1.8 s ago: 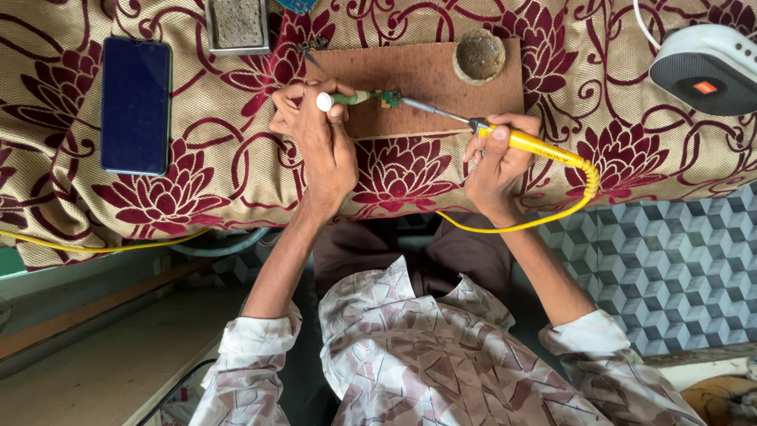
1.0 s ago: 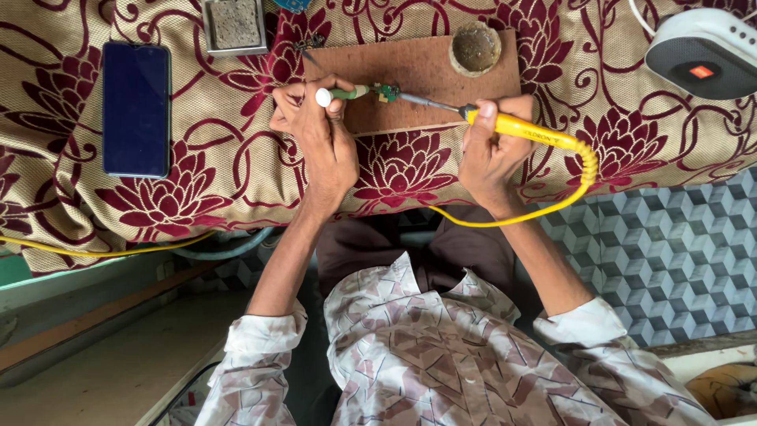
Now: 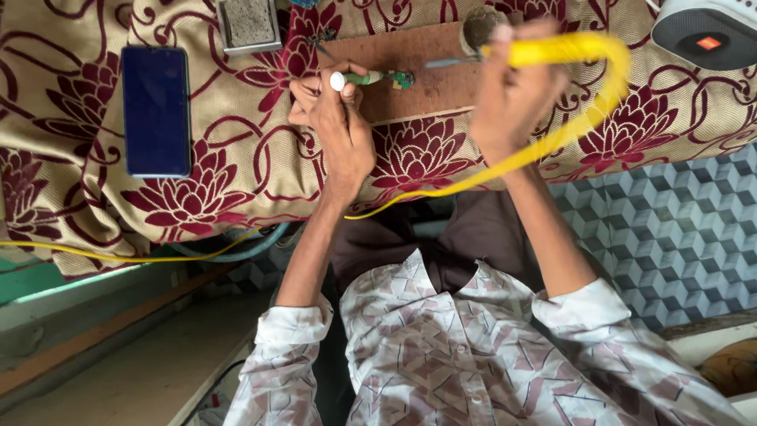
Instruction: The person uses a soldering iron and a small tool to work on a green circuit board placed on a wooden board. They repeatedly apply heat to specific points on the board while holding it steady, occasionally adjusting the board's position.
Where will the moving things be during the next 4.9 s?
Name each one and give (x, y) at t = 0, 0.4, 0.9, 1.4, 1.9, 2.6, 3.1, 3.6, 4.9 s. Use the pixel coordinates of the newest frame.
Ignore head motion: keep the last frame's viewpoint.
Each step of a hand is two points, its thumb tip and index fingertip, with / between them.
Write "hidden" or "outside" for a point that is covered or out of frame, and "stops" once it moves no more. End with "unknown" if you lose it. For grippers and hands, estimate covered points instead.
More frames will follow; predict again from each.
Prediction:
yellow soldering iron: (516, 53) (528, 89) (506, 93) (511, 95) (509, 97) (511, 99) (510, 101) (510, 100) (500, 112)
right hand: (501, 30)/(498, 52) (549, 77)/(529, 83) (522, 82)/(508, 84) (532, 83)/(517, 84) (527, 85)/(513, 90) (527, 88)/(512, 92) (526, 89)/(509, 94) (524, 87)/(510, 93) (502, 99)/(501, 108)

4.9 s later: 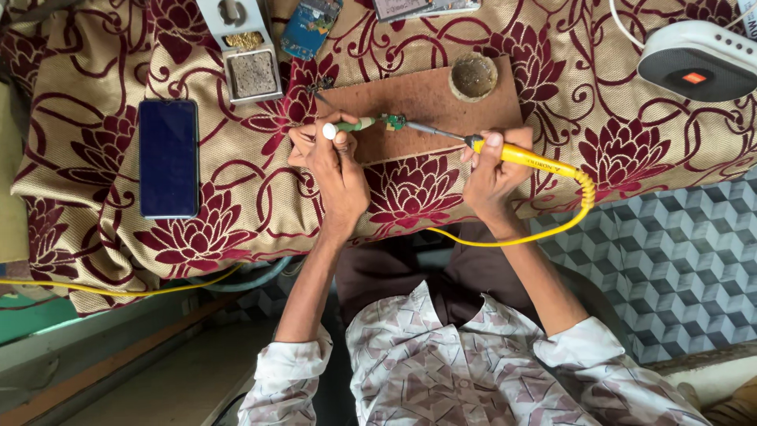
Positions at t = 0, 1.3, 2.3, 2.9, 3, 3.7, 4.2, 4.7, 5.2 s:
yellow soldering iron: (490, 147) (467, 114) (461, 109) (463, 99) (478, 90) (503, 146) (489, 133) (483, 138) (478, 142)
right hand: (490, 135)/(490, 142) (439, 101)/(447, 119) (437, 98)/(454, 86) (441, 82)/(453, 112) (455, 74)/(462, 103) (493, 149)/(501, 131) (495, 125)/(484, 122) (487, 131)/(479, 127) (475, 137)/(471, 132)

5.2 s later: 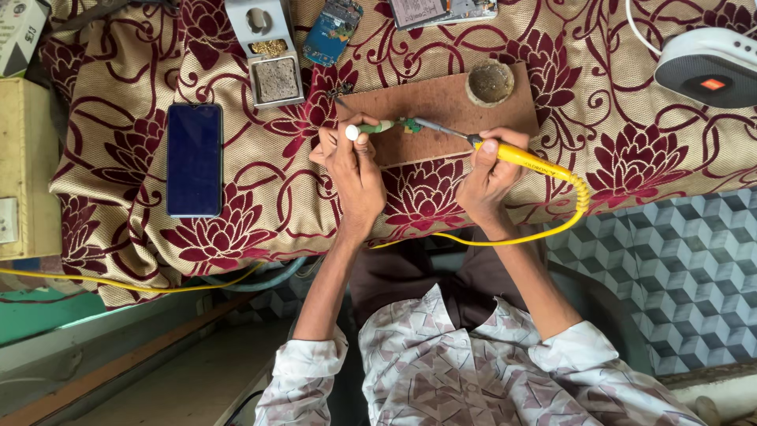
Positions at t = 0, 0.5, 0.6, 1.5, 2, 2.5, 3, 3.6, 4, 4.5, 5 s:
yellow soldering iron: (492, 147) (484, 149) (481, 147) (464, 59) (462, 73) (465, 62) (480, 61) (509, 110) (596, 124) (561, 128) (582, 132)
right hand: (490, 141)/(485, 137) (480, 141)/(480, 138) (476, 138)/(477, 136) (439, 65)/(451, 81) (440, 83)/(457, 96) (438, 72)/(464, 49) (451, 63)/(466, 77) (485, 101)/(488, 106) (595, 126)/(600, 111) (563, 126)/(558, 112) (579, 131)/(583, 113)

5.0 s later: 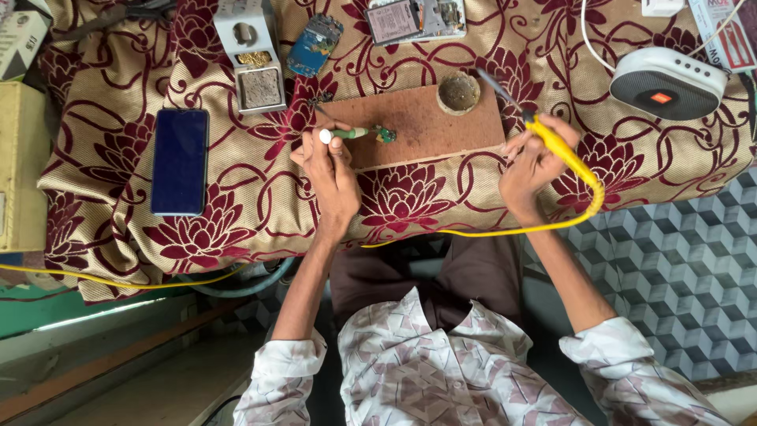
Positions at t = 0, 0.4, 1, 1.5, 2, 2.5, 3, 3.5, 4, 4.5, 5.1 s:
yellow soldering iron: (544, 134) (495, 153) (549, 160) (532, 163) (526, 166) (522, 162) (501, 142) (497, 140) (495, 142) (489, 150) (491, 152)
green screwdriver with white cap: (348, 134) (343, 133) (349, 137) (337, 140) (374, 145) (355, 134) (372, 119) (373, 123) (375, 123) (364, 124) (376, 131)
small green circuit board: (386, 135) (386, 135) (390, 133) (390, 130) (405, 144) (403, 139) (402, 139) (404, 138) (401, 138) (399, 140) (395, 135)
left hand: (335, 138)/(347, 127) (327, 139)/(341, 129) (337, 141)/(354, 132) (323, 145)/(338, 134) (357, 145)/(376, 143) (341, 138)/(355, 133) (359, 120)/(372, 113) (362, 122)/(372, 121) (365, 122)/(375, 121) (357, 125)/(365, 123) (360, 130)/(374, 126)
right hand: (540, 132)/(544, 117) (501, 147)/(494, 142) (561, 158)/(550, 147) (538, 160)/(532, 149) (533, 167)/(528, 155) (535, 166)/(523, 150) (513, 148)/(500, 130) (509, 146)/(492, 131) (510, 150)/(491, 134) (502, 157)/(488, 139) (507, 160)/(488, 141)

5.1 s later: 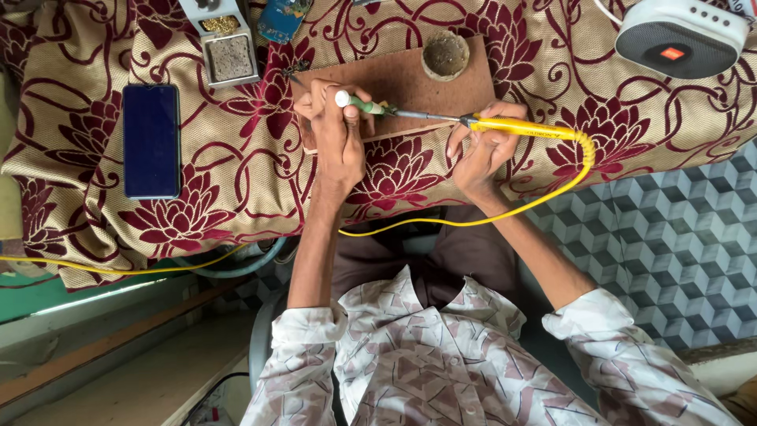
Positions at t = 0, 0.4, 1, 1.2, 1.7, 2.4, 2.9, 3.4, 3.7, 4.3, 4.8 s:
yellow soldering iron: (487, 124) (492, 118) (489, 121) (489, 121) (502, 114) (502, 113) (501, 113) (500, 113) (497, 111) stops
green screwdriver with white cap: (364, 105) (334, 90) (342, 113) (356, 113) (356, 102) (352, 91) (364, 99) (340, 90) (350, 97) (340, 93) (338, 94)
small green circuit board: (386, 109) (384, 108) (388, 125) (388, 125) (390, 103) (390, 109) (389, 102) (385, 102) stops
left hand: (346, 104)/(363, 100) (317, 98)/(330, 89) (321, 109)/(345, 103) (338, 110)/(353, 108) (339, 101)/(355, 94) (335, 93)/(343, 82) (350, 98)/(362, 94) (324, 98)/(328, 80) (329, 98)/(343, 93) (326, 100)/(334, 87) (323, 104)/(335, 89)
right hand: (505, 133)/(484, 113) (509, 127)/(489, 109) (505, 129)/(486, 113) (505, 128)/(486, 113) (518, 113)/(502, 101) (522, 113)/(500, 100) (522, 115)/(500, 99) (521, 111)/(499, 97) (518, 113)/(497, 99) stops

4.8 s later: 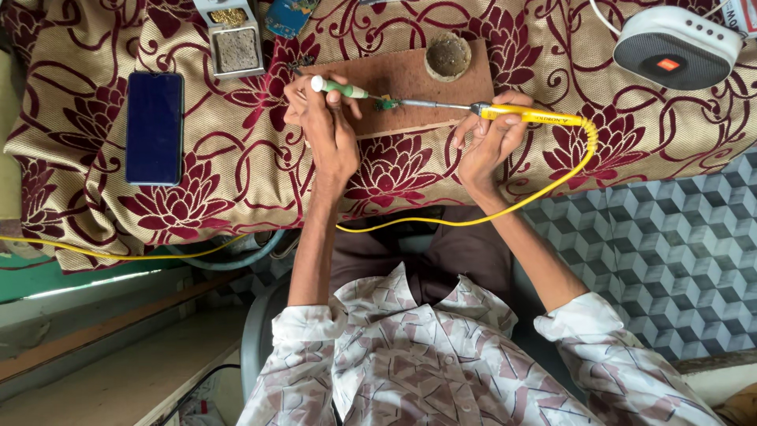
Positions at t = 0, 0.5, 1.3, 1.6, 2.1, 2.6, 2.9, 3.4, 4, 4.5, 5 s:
yellow soldering iron: (497, 112) (483, 115) (477, 120) (476, 121) (471, 122) stops
green screwdriver with white cap: (344, 89) (350, 91) (348, 86) (344, 86) (343, 83) (326, 87) (341, 95) (339, 89) stops
left hand: (330, 98)/(342, 84) (339, 110)/(344, 85) (340, 104)/(343, 81) (332, 99)/(341, 82) (332, 97)/(342, 77) (308, 90)/(330, 80) (326, 92)/(346, 87) stops
right hand: (516, 113)/(496, 102) (493, 116)/(480, 106) (488, 122)/(475, 112) (486, 124)/(474, 113) (480, 123)/(471, 114) (474, 129)/(472, 116) (473, 128)/(470, 118) (475, 131)/(474, 117) (470, 122)/(467, 113) (472, 124)/(469, 117) (480, 124)/(474, 116)

